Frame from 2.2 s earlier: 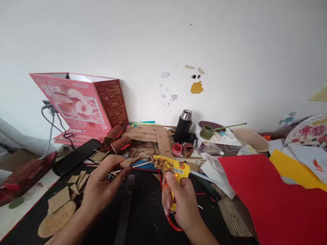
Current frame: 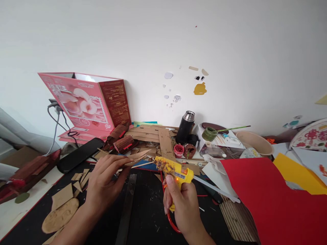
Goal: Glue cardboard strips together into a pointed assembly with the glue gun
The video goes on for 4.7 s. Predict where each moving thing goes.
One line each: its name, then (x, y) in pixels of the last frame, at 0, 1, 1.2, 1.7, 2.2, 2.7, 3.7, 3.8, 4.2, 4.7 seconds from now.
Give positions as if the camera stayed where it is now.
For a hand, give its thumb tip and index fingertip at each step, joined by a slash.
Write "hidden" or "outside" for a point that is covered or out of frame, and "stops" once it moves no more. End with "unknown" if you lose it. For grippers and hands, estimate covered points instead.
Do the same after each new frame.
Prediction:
pointed cardboard strip assembly: (134, 159) (134, 157) (134, 157) (130, 158) (125, 168) (127, 189) (129, 192) stops
left hand: (128, 163)/(133, 163) (128, 163)/(134, 163) (128, 163)/(133, 162) (126, 163)/(128, 163) (120, 165)/(127, 155) (129, 171)/(139, 168) (132, 175)/(139, 178) (133, 175)/(140, 177) (132, 176)/(140, 173) (132, 176)/(141, 174)
right hand: (167, 173)/(164, 193) (167, 172)/(165, 196) (167, 172)/(164, 193) (167, 173)/(167, 199) (169, 177)/(159, 190) (170, 173)/(163, 194) (170, 174)/(170, 204) (170, 174)/(170, 205) (171, 174)/(170, 202) (171, 175)/(169, 202)

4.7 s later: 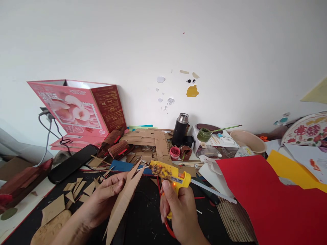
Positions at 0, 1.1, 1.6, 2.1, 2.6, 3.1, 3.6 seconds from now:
right hand: (164, 179)/(165, 207) (164, 178)/(163, 204) (166, 176)/(162, 198) (165, 176)/(160, 195) (165, 176)/(163, 201) stops

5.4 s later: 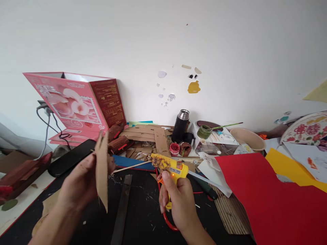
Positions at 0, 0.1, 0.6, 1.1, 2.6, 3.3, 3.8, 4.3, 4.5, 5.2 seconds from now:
yellow hot glue gun: (171, 167) (160, 172) (128, 198) (125, 203) (127, 207) stops
pointed cardboard strip assembly: (103, 169) (95, 159) (92, 157) (111, 158) (136, 182) (132, 171) (144, 178) (148, 181) (151, 179) (146, 182)
black smartphone: (72, 158) (72, 158) (72, 158) (72, 158) (72, 158) (72, 158) (72, 158) (79, 154) (79, 155) (78, 152)
left hand: (96, 157)/(105, 155) (87, 152)/(93, 149) (86, 153)/(86, 144) (110, 161)/(111, 152) (133, 188)/(141, 172) (132, 176)/(135, 165) (142, 176)/(144, 162) (78, 154)/(70, 142) (81, 159)/(74, 148) (85, 155)/(71, 149)
right hand: (163, 170)/(158, 190) (153, 175)/(151, 192) (125, 195)/(131, 215) (123, 212)/(133, 215) (156, 175)/(156, 176) (166, 163)/(160, 171) (140, 185)/(140, 187) (149, 184)/(149, 188) (150, 181)/(150, 186) (143, 186)/(146, 192)

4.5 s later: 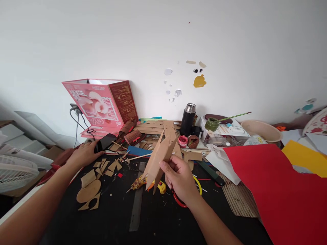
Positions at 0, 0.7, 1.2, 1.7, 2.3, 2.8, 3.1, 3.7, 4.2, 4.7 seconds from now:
pointed cardboard strip assembly: (160, 159) (157, 163) (155, 163) (154, 164) (154, 164) (163, 157) (161, 157) (160, 157) (161, 154) (158, 153)
left hand: (104, 149)/(98, 140) (106, 145)/(96, 140) (112, 142)/(100, 139) (99, 149)/(100, 148) (105, 131)/(103, 125) (154, 149)/(159, 150) (153, 156)/(153, 159) (154, 155)/(156, 158) (160, 164)/(162, 149) (160, 163)/(163, 152)
right hand: (160, 159)/(160, 166) (155, 165)/(157, 172) (154, 166)/(156, 173) (153, 168)/(157, 176) (152, 168)/(158, 178) (162, 158)/(164, 168) (159, 160)/(159, 167) (162, 155)/(164, 164) stops

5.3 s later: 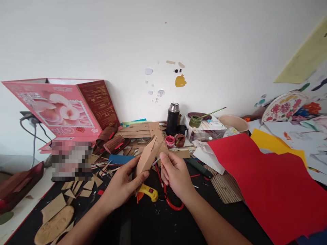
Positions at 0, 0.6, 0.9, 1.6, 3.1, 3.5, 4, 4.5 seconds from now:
pointed cardboard strip assembly: (148, 159) (152, 162) (153, 162) (143, 175) (145, 184) stops
left hand: (150, 169)/(149, 155) (152, 173)/(150, 158) (152, 174)/(150, 158) (145, 174)/(155, 177) (150, 178)/(156, 173) (148, 178)/(155, 175) (148, 178)/(154, 176) (147, 178)/(146, 185)
right hand: (161, 151)/(163, 167) (169, 147)/(169, 151) (169, 146)/(169, 152) (164, 148)/(163, 154) (157, 154)/(158, 160) (159, 152)/(161, 156) (160, 153)/(163, 159) (160, 153)/(162, 159)

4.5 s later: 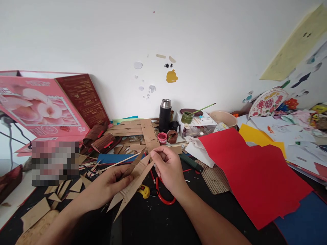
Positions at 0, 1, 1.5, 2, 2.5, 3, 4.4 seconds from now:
pointed cardboard strip assembly: (133, 181) (133, 180) (130, 181) (128, 183) (126, 190) (128, 185) (127, 169)
left hand: (137, 176)/(137, 183) (137, 177)/(140, 178) (134, 178)/(139, 181) (134, 175)/(140, 163) (132, 176)/(131, 192) (130, 170)/(135, 171) (129, 173)/(128, 166)
right hand: (150, 150)/(152, 156) (150, 149)/(152, 155) (150, 149)/(152, 157) (156, 143)/(161, 156) (142, 161)/(134, 161) (140, 165)/(141, 168) (153, 148)/(150, 151)

